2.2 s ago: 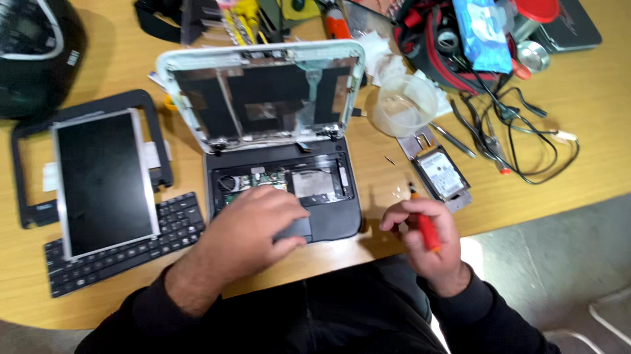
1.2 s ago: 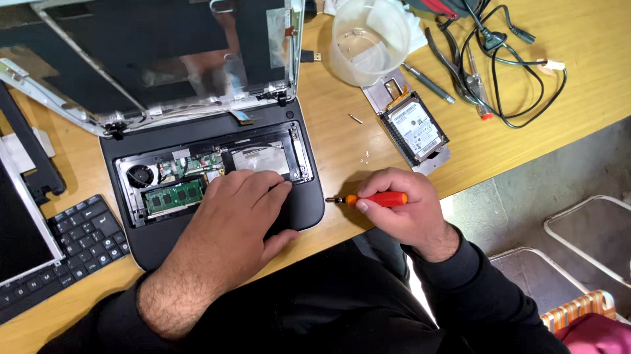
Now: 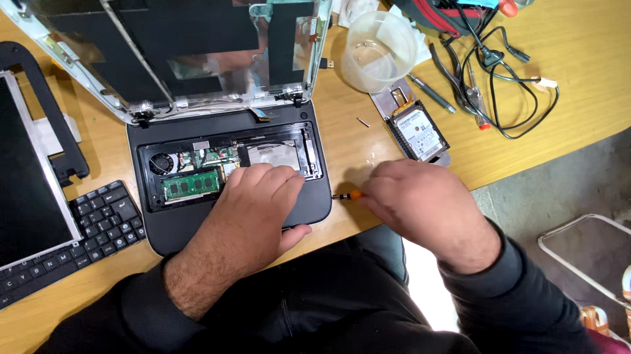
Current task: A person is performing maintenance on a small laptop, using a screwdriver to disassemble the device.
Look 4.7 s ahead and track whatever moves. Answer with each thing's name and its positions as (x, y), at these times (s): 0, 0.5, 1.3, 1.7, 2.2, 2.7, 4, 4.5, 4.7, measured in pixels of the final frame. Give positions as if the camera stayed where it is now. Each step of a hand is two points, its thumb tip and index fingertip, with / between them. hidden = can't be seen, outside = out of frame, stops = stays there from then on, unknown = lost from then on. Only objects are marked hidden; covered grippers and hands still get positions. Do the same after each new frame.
red and orange screwdriver: (363, 196) (350, 201) (346, 208) (337, 225) (333, 219) hidden (343, 203) stops
left hand: (307, 235)/(295, 192) (307, 235)/(296, 192) (268, 249)/(274, 195) (242, 246)/(241, 205) (284, 231)/(276, 198) (291, 227)/(282, 193) (305, 221)/(296, 183) stops
right hand: (354, 201)/(363, 198) (343, 210)/(347, 200) (348, 210)/(359, 208) (344, 231)/(336, 219) (345, 227)/(343, 220) (340, 234)/(338, 239) (353, 208)/(355, 205) (357, 203)/(354, 210) (357, 207)/(355, 203)

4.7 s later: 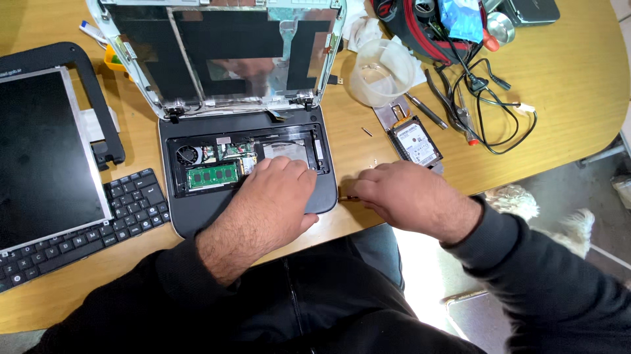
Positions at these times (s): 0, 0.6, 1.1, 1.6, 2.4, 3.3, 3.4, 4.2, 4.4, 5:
red and orange screwdriver: (355, 199) (362, 197) (371, 175) (387, 159) (371, 174) (368, 170) (358, 177) (343, 182) (341, 187) (337, 187)
left hand: (314, 216)/(309, 183) (133, 103)/(113, 98) (209, 130)/(175, 105) (318, 225)/(316, 174) (311, 227)/(310, 184) (313, 227)/(309, 184) (314, 227)/(308, 185) (325, 227)/(327, 178) (328, 224)/(323, 184) (303, 221)/(324, 181)
right hand: (364, 203)/(361, 200) (343, 204)/(352, 198) (363, 184)/(367, 174) (385, 169)/(398, 165) (368, 177)/(376, 163) (372, 171)/(377, 170) (363, 183)/(365, 176) (352, 190)/(356, 191) (348, 196)/(355, 193) (346, 193)/(347, 192)

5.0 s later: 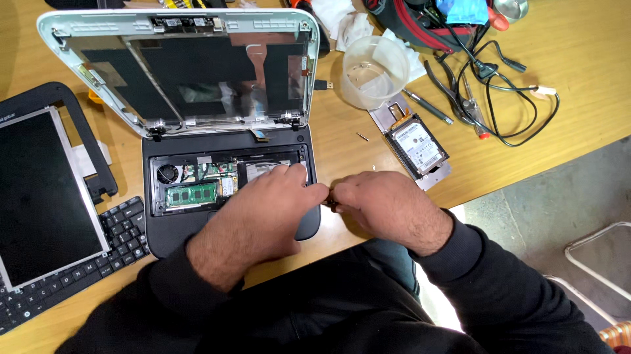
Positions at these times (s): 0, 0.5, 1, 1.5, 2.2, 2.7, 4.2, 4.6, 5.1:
red and orange screwdriver: (332, 202) (331, 201) (333, 216) (334, 213) (337, 218) hidden (324, 239) (328, 235) (334, 230)
left hand: (297, 243)/(316, 199) (289, 252)/(314, 198) (302, 249)/(315, 193) (292, 256)/(296, 202) (293, 252)/(286, 208) (295, 250)/(285, 209) (302, 247)/(295, 201) (304, 246)/(296, 201) (307, 248)/(293, 205)
right hand: (343, 208)/(343, 206) (345, 206)/(350, 205) (346, 218)/(349, 216) (350, 213)/(358, 215) (344, 224)/(351, 216) (323, 212)/(327, 214) (325, 240)/(342, 216) (321, 231)/(339, 220) (325, 247)/(333, 228)

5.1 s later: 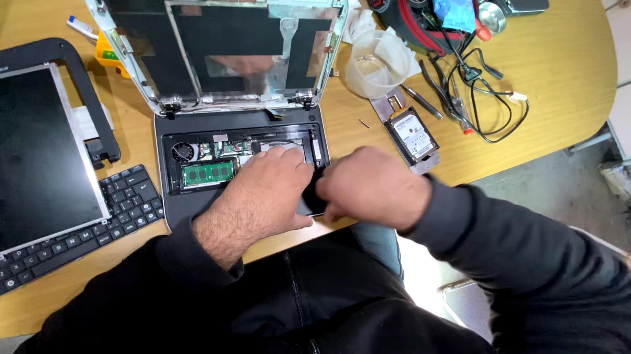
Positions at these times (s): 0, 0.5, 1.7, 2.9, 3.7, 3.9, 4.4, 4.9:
right hand: (331, 219)/(339, 202) (356, 204)/(353, 194) (352, 205)/(358, 203) (363, 206)/(359, 207) (357, 197)/(364, 198) (357, 197)/(365, 196) (356, 199)/(358, 204) (353, 207)/(357, 210)

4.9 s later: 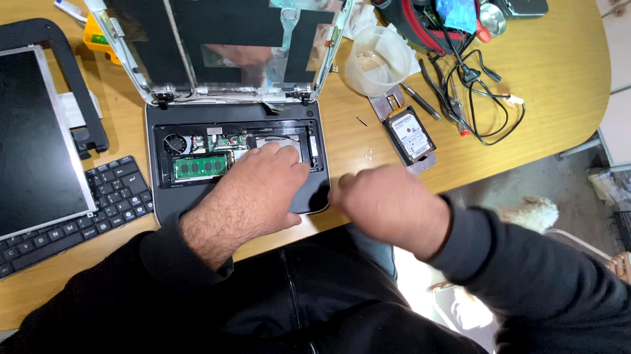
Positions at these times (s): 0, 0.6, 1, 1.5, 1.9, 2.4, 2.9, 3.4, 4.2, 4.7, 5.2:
red and orange screwdriver: hidden hidden hidden (334, 204) (332, 205) (338, 205) (349, 203) (356, 208) (360, 212) (354, 212) (354, 212)
left hand: (297, 219)/(296, 178) (296, 218)/(296, 176) (296, 218)/(296, 177) (298, 219)/(296, 176) (308, 217)/(299, 178) (313, 217)/(303, 174) (317, 212)/(305, 172) (318, 212)/(303, 173) (334, 211)/(336, 207) (334, 207)/(333, 206) (331, 213)/(327, 210)
right hand: (350, 207)/(354, 210) (356, 199)/(358, 203) (345, 204)/(351, 201) (332, 206)/(346, 203) (335, 211)/(344, 207) (342, 216)/(350, 211) (332, 209)/(333, 198) (343, 211)/(344, 203) (338, 214)/(341, 209) (345, 217)/(342, 213) (346, 214)/(340, 212)

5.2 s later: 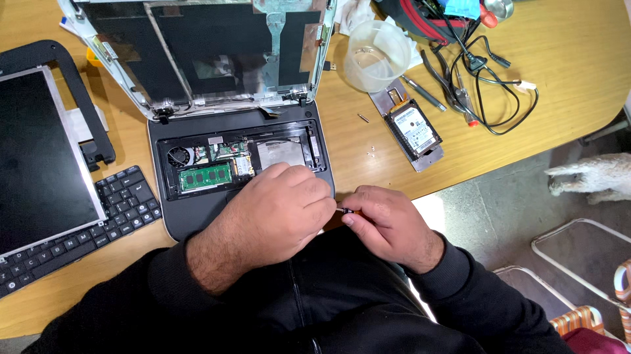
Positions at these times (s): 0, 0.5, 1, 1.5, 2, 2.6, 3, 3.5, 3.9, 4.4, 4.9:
red and orange screwdriver: (353, 211) (359, 224) (370, 211) (369, 206) (380, 194) (381, 197) (369, 191) (370, 185) (366, 185) (367, 184) (354, 188)
left hand: (328, 213)/(325, 211) (337, 219)/(327, 218) (248, 237)/(243, 206) (230, 252)/(210, 225) (290, 222)/(282, 172) (323, 148)/(342, 139) (337, 149)/(342, 143) (339, 138)/(341, 142) (343, 137)/(347, 137) (347, 143)/(349, 135) (348, 145)/(349, 136)
right hand: (344, 214)/(339, 212) (341, 231)/(344, 225) (357, 221)/(355, 203) (363, 212)/(358, 200) (373, 199)/(382, 198) (370, 214)/(368, 190) (356, 194)/(354, 187) (361, 189)/(357, 186) (363, 186)/(356, 191) (361, 184)/(354, 188) (350, 192)/(346, 191)

